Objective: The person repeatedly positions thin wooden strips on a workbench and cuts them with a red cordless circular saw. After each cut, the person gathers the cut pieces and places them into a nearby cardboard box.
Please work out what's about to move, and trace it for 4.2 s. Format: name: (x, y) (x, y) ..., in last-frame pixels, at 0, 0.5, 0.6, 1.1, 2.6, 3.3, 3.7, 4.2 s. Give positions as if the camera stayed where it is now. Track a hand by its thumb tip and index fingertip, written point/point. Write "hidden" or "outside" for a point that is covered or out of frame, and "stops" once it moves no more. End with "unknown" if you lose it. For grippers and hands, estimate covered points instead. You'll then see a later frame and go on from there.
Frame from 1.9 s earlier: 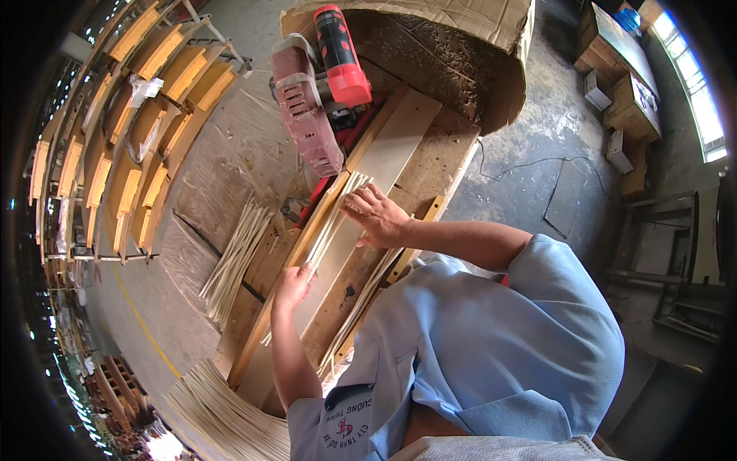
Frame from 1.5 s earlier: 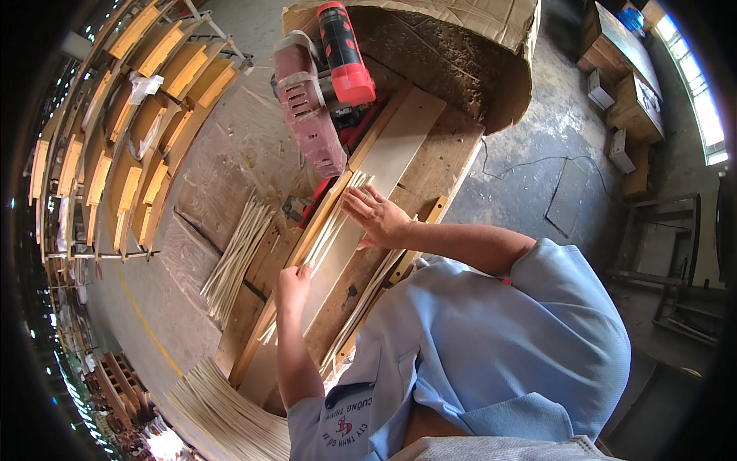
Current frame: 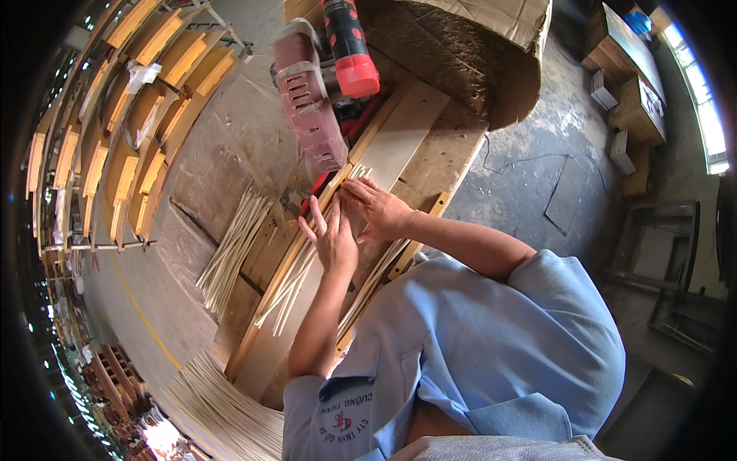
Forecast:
left hand: (348, 224)/(339, 201) (362, 239)/(351, 218) (362, 239)/(351, 217) (349, 208)/(346, 193) (348, 205)/(351, 188) stops
right hand: (359, 240)/(341, 190) (364, 236)/(344, 188) (365, 236)/(344, 189) (363, 241)/(343, 189) (372, 178)/(368, 176) (371, 179)/(364, 176) (372, 170)/(368, 166) (371, 179)/(366, 175)

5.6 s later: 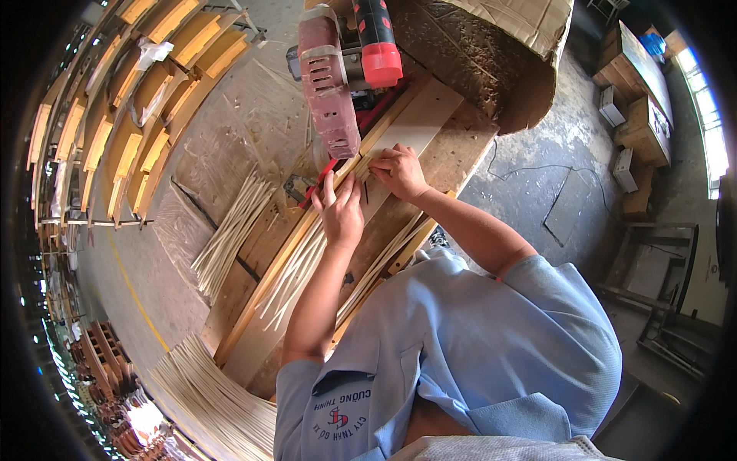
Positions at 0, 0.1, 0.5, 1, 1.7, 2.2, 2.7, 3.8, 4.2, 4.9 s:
right hand: (374, 172)/(370, 167) (375, 169)/(371, 165) (376, 164)/(371, 159) (375, 163)/(371, 159) (375, 160)/(370, 156) (373, 161)/(369, 158) (375, 160)/(369, 155) (386, 185)/(371, 160) (370, 203)/(364, 171) (376, 181)/(380, 164)

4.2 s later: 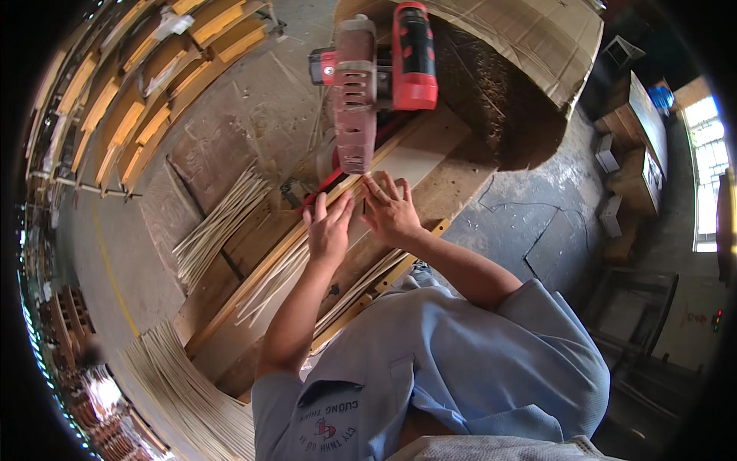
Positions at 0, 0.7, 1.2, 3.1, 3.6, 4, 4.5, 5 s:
red circular saw: (372, 86) (372, 86) (372, 86) (372, 86) (377, 87) (365, 98) (371, 120) (379, 120)
left hand: (343, 214)/(349, 199) (345, 214)/(351, 199) (343, 214)/(349, 197) (349, 194)/(354, 189) (348, 207)/(349, 201) (334, 217)/(339, 203) (333, 218)/(341, 204) (331, 218)/(338, 209)
right hand: (362, 218)/(362, 186) (370, 197)/(377, 181) (367, 192)/(368, 176) unknown

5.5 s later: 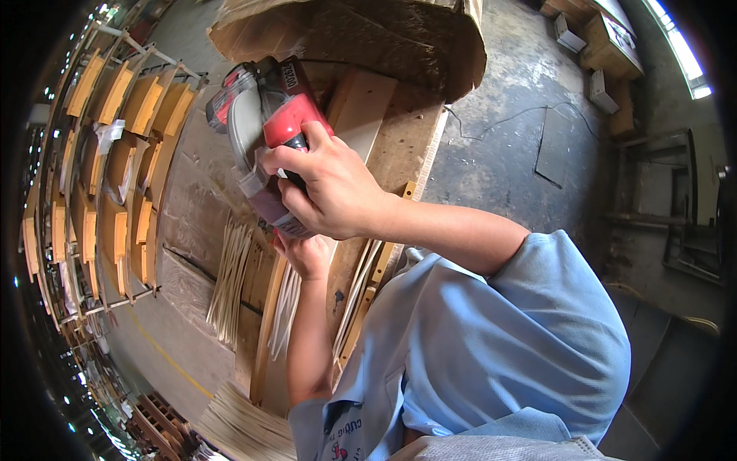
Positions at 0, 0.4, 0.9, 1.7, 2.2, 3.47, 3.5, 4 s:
red circular saw: (274, 141) (276, 142) (280, 140) (276, 145) (276, 145) (257, 116) (260, 113) (275, 91)
left hand: (312, 225)/(302, 213) (314, 218)/(295, 206) (316, 216)/(290, 205) (316, 215)/(290, 203) (320, 216)/(296, 203) (313, 227)/(311, 212) stops
right hand: (292, 189)/(271, 170) (300, 190)/(278, 173) (306, 192)/(284, 176) (310, 201)/(287, 184) (314, 206)/(291, 188) (231, 93)/(248, 52) (231, 84)/(249, 46) (327, 205)/(325, 209)

